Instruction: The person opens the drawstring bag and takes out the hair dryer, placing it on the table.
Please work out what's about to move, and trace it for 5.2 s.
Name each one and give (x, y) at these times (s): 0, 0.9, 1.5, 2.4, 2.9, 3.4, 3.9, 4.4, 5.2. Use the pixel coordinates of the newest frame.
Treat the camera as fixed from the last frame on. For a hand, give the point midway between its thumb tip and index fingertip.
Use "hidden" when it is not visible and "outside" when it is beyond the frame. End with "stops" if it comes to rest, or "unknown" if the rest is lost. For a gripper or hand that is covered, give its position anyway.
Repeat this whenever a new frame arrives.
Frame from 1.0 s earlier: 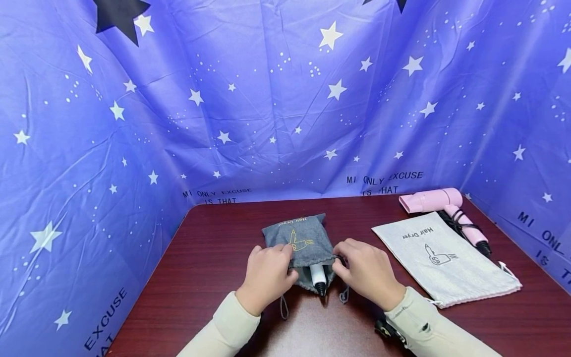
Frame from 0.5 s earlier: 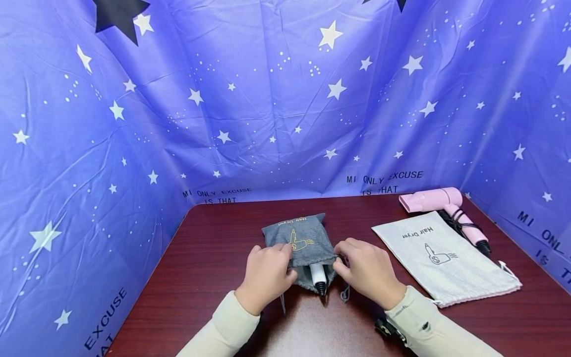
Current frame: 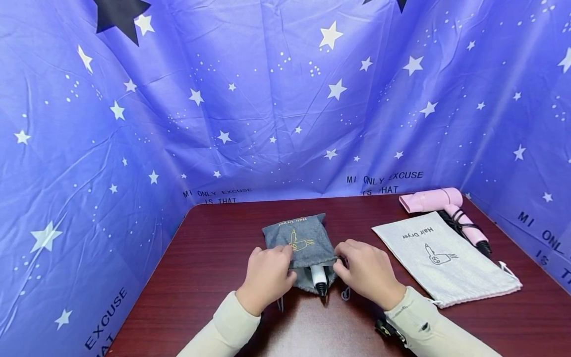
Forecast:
white hair dryer with black cord: (318, 272) (318, 272) (318, 272) (318, 272) (323, 285) (324, 281) stops
left hand: (293, 268) (292, 280) (289, 282) (285, 290) (285, 293) (287, 293) (288, 294) (294, 301) (300, 292)
right hand: (347, 261) (348, 266) (352, 268) (355, 270) (356, 270) (357, 266) (355, 266) (355, 272) (345, 280)

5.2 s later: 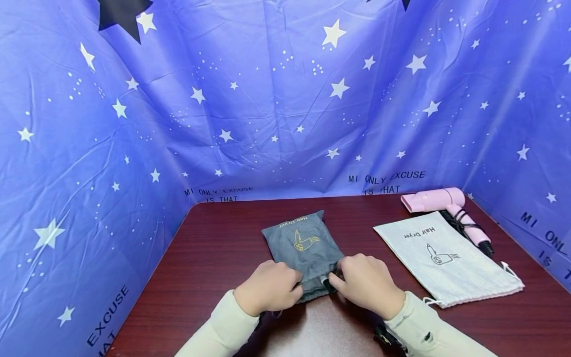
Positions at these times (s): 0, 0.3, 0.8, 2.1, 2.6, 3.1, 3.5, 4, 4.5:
white hair dryer with black cord: (327, 281) (333, 276) (336, 273) (343, 262) (342, 264) (341, 261) stops
left hand: (301, 291) (306, 293) (313, 296) (270, 250) (268, 252) (270, 251) (274, 250) (273, 250) (269, 247)
right hand: (346, 279) (347, 280) (346, 280) (353, 265) (349, 267) (352, 264) (353, 266) (348, 260) (346, 259)

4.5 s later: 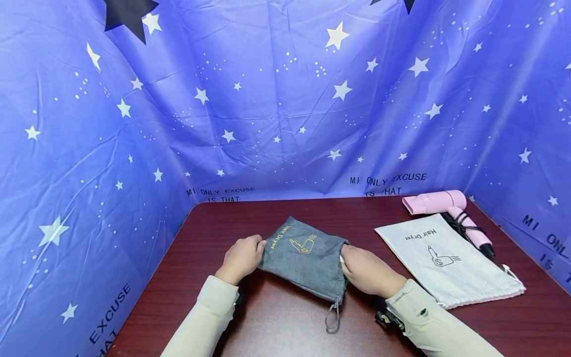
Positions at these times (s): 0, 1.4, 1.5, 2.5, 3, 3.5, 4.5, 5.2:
gray drawstring bag: (305, 257) (299, 251) (298, 252) (292, 249) (289, 248) (286, 246) (285, 248) (287, 250)
white hair dryer with black cord: (342, 260) (341, 254) (340, 255) (336, 252) (334, 250) (333, 247) (332, 247) (332, 252)
left hand: (270, 247) (261, 242) (260, 242) (254, 240) (250, 240) (247, 240) (246, 243) (254, 248)

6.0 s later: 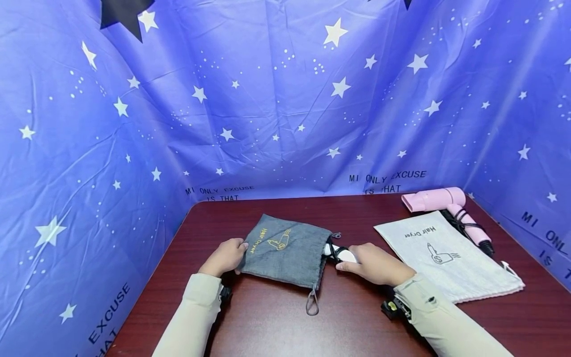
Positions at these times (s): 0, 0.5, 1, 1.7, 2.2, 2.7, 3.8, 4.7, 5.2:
gray drawstring bag: (286, 251) (283, 251) (281, 251) (280, 250) (279, 251) (277, 251) stops
left hand: (255, 248) (250, 246) (249, 243) (246, 242) (245, 241) (245, 241) stops

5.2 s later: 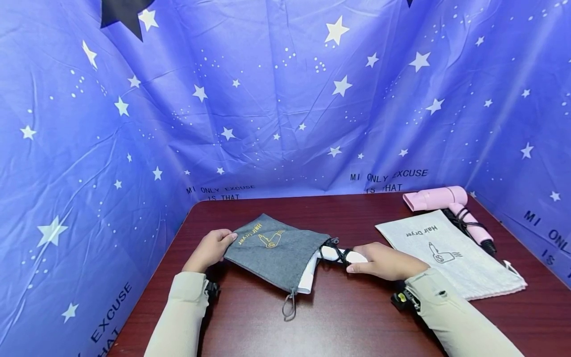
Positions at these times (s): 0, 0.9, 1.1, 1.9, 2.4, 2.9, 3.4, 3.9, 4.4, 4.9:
left hand: (242, 241) (242, 239) (241, 239) (252, 243) (259, 229) (257, 222) (255, 221) (256, 224) (275, 224) (271, 214)

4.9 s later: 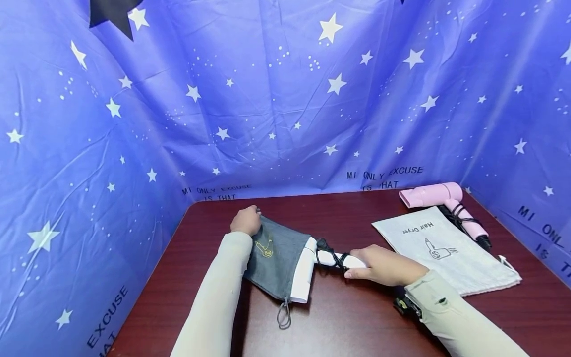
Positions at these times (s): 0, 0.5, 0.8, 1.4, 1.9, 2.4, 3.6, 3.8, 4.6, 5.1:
gray drawstring bag: (274, 256) (272, 256) (269, 257) (261, 257) (261, 256) (260, 255) (258, 254) stops
white hair dryer with black cord: (319, 258) (319, 257) (319, 256) (319, 256) (319, 254) (320, 254) (323, 252) (324, 252) (326, 244) (332, 240)
left hand: (268, 214) (264, 214) (253, 221) (240, 244) (239, 242) stops
right hand: (358, 274) (357, 272) (357, 272) (356, 271) (357, 271) (358, 271) (364, 270) (363, 269) (365, 263) (370, 261)

